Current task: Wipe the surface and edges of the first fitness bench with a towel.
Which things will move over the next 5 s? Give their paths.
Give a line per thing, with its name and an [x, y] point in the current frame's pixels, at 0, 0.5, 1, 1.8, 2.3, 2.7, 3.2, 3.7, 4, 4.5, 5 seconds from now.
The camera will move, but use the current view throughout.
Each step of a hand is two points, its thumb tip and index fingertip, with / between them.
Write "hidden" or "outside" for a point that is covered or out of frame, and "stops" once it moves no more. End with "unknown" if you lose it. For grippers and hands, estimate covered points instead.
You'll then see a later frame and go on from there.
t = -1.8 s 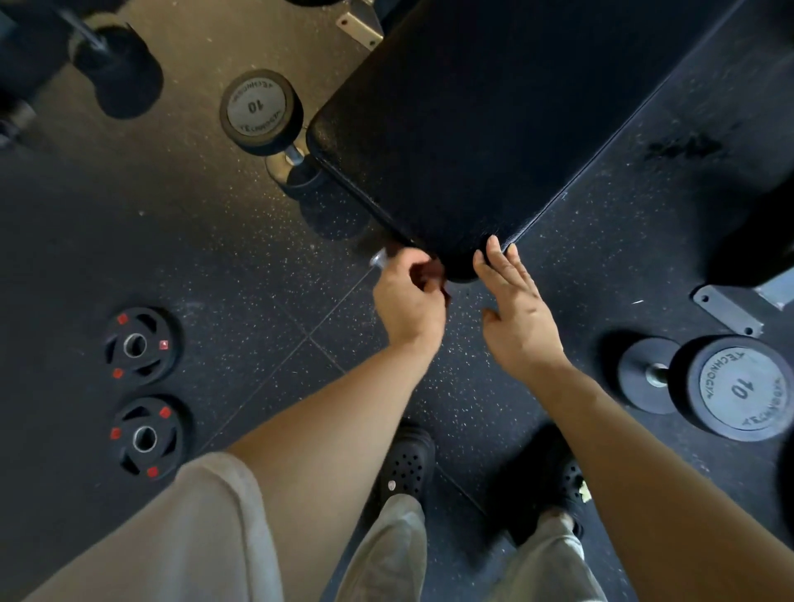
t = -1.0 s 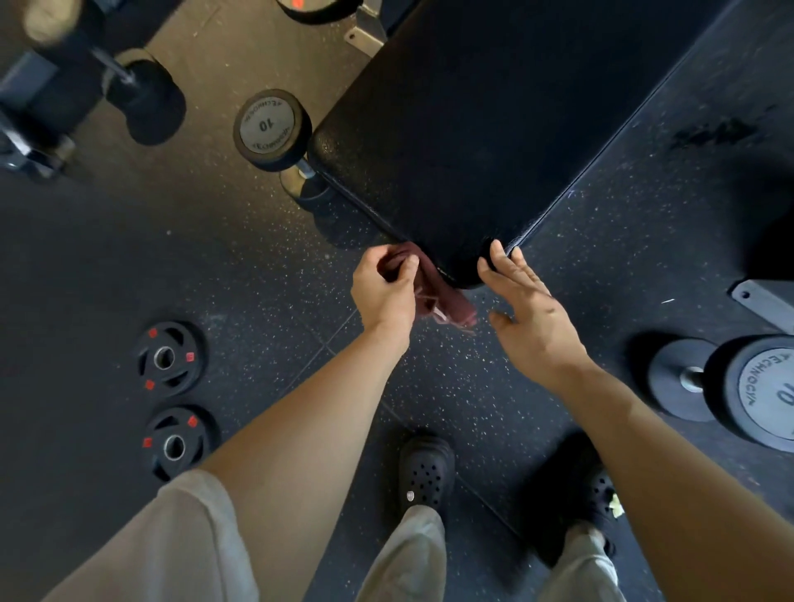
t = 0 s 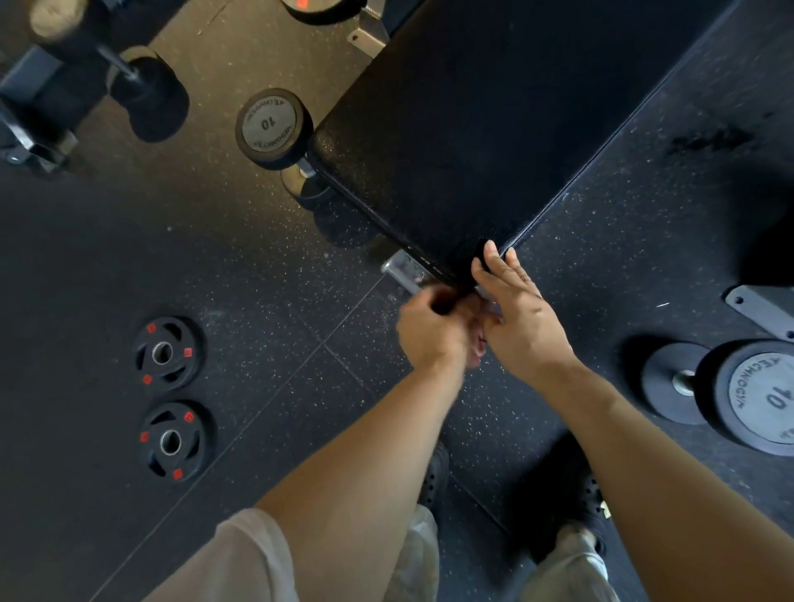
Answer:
maroon towel: [466, 318] [463, 313] [507, 323] [509, 271] [551, 235] [576, 205] [552, 243] [585, 224] [642, 133] [648, 129] [629, 191]
left hand: [470, 294]/[466, 292] [451, 288]/[446, 280] [507, 282]/[508, 274] [442, 287]/[490, 230] [449, 283]/[493, 231] [508, 232]/[543, 166] [504, 250]/[585, 150] [512, 245]/[589, 142] [510, 245]/[585, 137] [511, 244]/[590, 134] [515, 248]/[597, 133]
right hand: [496, 313]/[474, 254] [495, 315]/[475, 254] [505, 321]/[531, 296] [510, 277]/[527, 243] [553, 250]/[566, 202] [571, 224]/[578, 180] [567, 249]/[553, 210] [600, 219]/[575, 186] [640, 151]/[637, 117] [641, 142]/[642, 110] [649, 196]/[636, 156]

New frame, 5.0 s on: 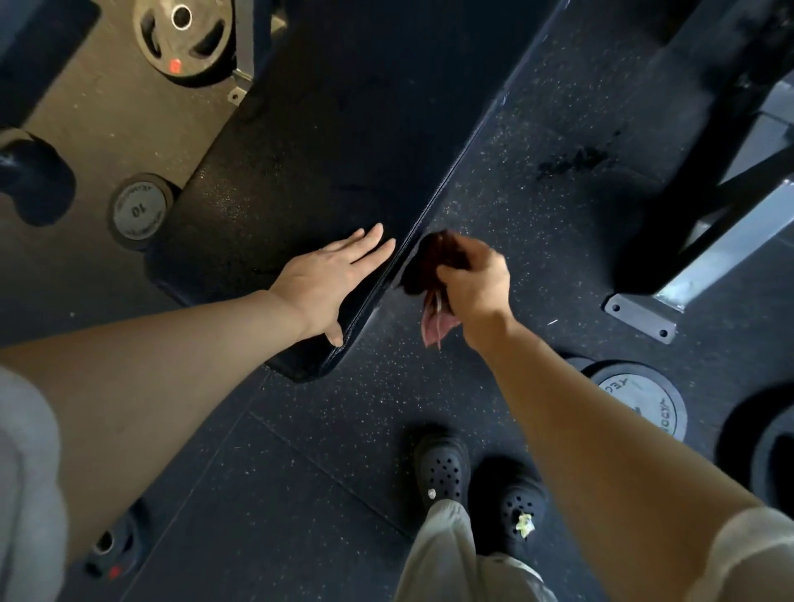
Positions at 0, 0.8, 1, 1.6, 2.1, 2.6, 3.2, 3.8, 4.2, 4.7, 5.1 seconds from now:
maroon towel: [435, 276] [389, 319] [390, 316] [378, 341] [396, 302] [389, 304] [391, 316] [425, 258] [433, 232] [413, 290] [478, 164]
left hand: [343, 343]/[394, 230] [342, 344]/[395, 231] [343, 343]/[394, 231] [342, 344]/[392, 229] [336, 338]/[370, 251] [335, 340]/[370, 259] [337, 338]/[375, 257] [373, 266]/[384, 214] [379, 245]/[398, 192] [381, 243]/[398, 187] [441, 120]/[458, 80]
right hand: [452, 279]/[435, 243] [388, 324]/[379, 296] [399, 307]/[387, 280] [399, 323]/[381, 298] [397, 314]/[383, 292] [390, 324]/[385, 290] [397, 319]/[390, 294] [445, 244]/[434, 217] [428, 253]/[426, 218] [440, 249]/[416, 241] [471, 178]/[462, 155]

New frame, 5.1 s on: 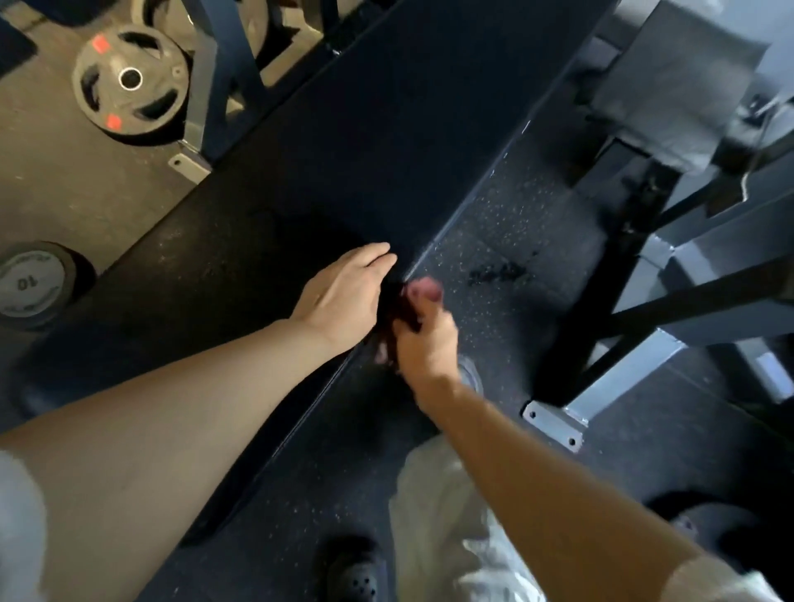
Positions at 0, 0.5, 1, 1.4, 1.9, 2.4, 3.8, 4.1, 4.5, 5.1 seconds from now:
maroon towel: [408, 310] [421, 289] [439, 257] [464, 226] [429, 268] [413, 297] [444, 261] [455, 249] [462, 225] [489, 186]
left hand: [374, 275]/[393, 240] [396, 249]/[407, 226] [396, 250]/[411, 222] [395, 249]/[410, 223] [391, 249]/[410, 225] [393, 248]/[412, 223] [392, 247]/[409, 223] [390, 247]/[409, 222] [426, 240]/[428, 209] [454, 219]/[461, 177]
right hand: [401, 324]/[394, 299] [434, 274]/[442, 249] [426, 275]/[434, 247] [445, 241]/[452, 216] [424, 270]/[433, 251] [405, 297]/[416, 289] [439, 255]/[440, 254] [445, 252]/[459, 231] [459, 235]/[467, 219] [484, 194]/[491, 179]

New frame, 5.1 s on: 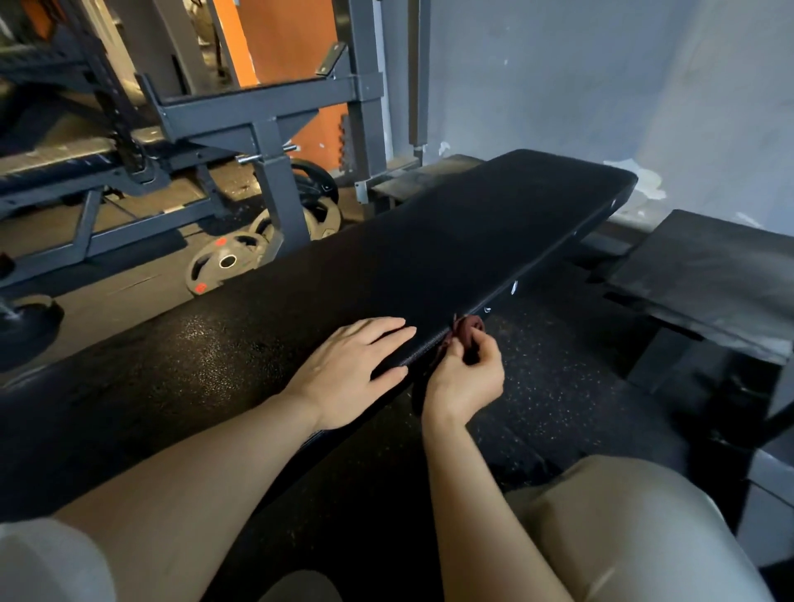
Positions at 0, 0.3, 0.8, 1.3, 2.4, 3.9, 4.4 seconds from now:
maroon towel: [462, 336] [436, 364] [444, 352] [454, 341] [464, 336] [487, 324] [493, 317]
left hand: [405, 363]/[418, 319] [404, 363]/[418, 318] [403, 366]/[417, 324] [403, 365]/[417, 324] [404, 365]/[414, 326] [436, 315]/[453, 289] [437, 315]/[454, 288]
right hand: [456, 344]/[463, 329] [412, 380]/[430, 354] [424, 371]/[437, 347] [444, 356]/[453, 334] [445, 353]/[459, 330] [467, 353]/[473, 320] [470, 352]/[486, 310]

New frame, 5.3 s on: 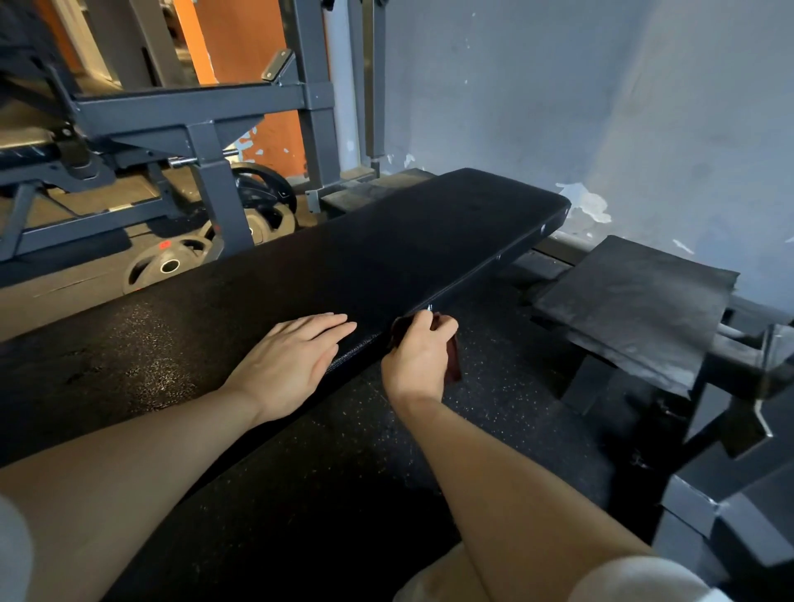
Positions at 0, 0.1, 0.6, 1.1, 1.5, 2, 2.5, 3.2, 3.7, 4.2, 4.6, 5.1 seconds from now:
maroon towel: [429, 338] [430, 342] [430, 329] [411, 331] [443, 301] [458, 296] [448, 307] [436, 314] [453, 299] [460, 295] [447, 301] [409, 320]
right hand: [398, 356]/[407, 326] [389, 357]/[400, 325] [390, 334]/[412, 302] [402, 343]/[408, 323] [439, 303]/[443, 293] [448, 302]/[453, 290] [434, 318]/[442, 305] [413, 342]/[423, 306] [446, 303]/[458, 294] [454, 299]/[470, 290] [446, 309]/[452, 293] [398, 336]/[411, 309]

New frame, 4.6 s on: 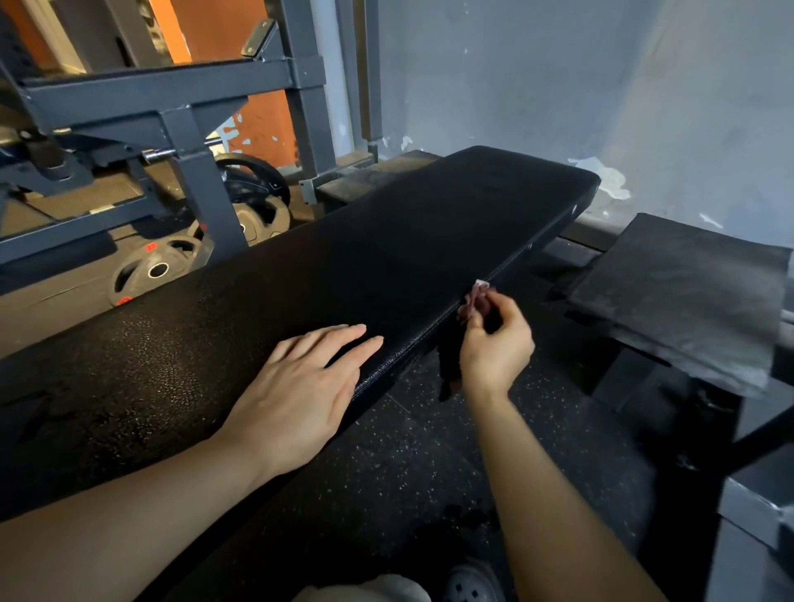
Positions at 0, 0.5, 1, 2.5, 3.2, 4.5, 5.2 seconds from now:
maroon towel: [478, 303] [437, 329] [433, 379] [456, 338] [493, 293] [543, 245] [542, 246]
left hand: [350, 373]/[375, 340] [351, 373]/[375, 340] [352, 372]/[379, 335] [400, 326]/[409, 308] [471, 252]/[483, 246] [498, 251]/[517, 235] [498, 251]/[520, 234]
right hand: [477, 312]/[483, 292] [425, 348]/[438, 316] [422, 398]/[437, 372] [448, 350]/[468, 332] [486, 308]/[491, 285] [537, 250]/[546, 242] [539, 253]/[551, 240]

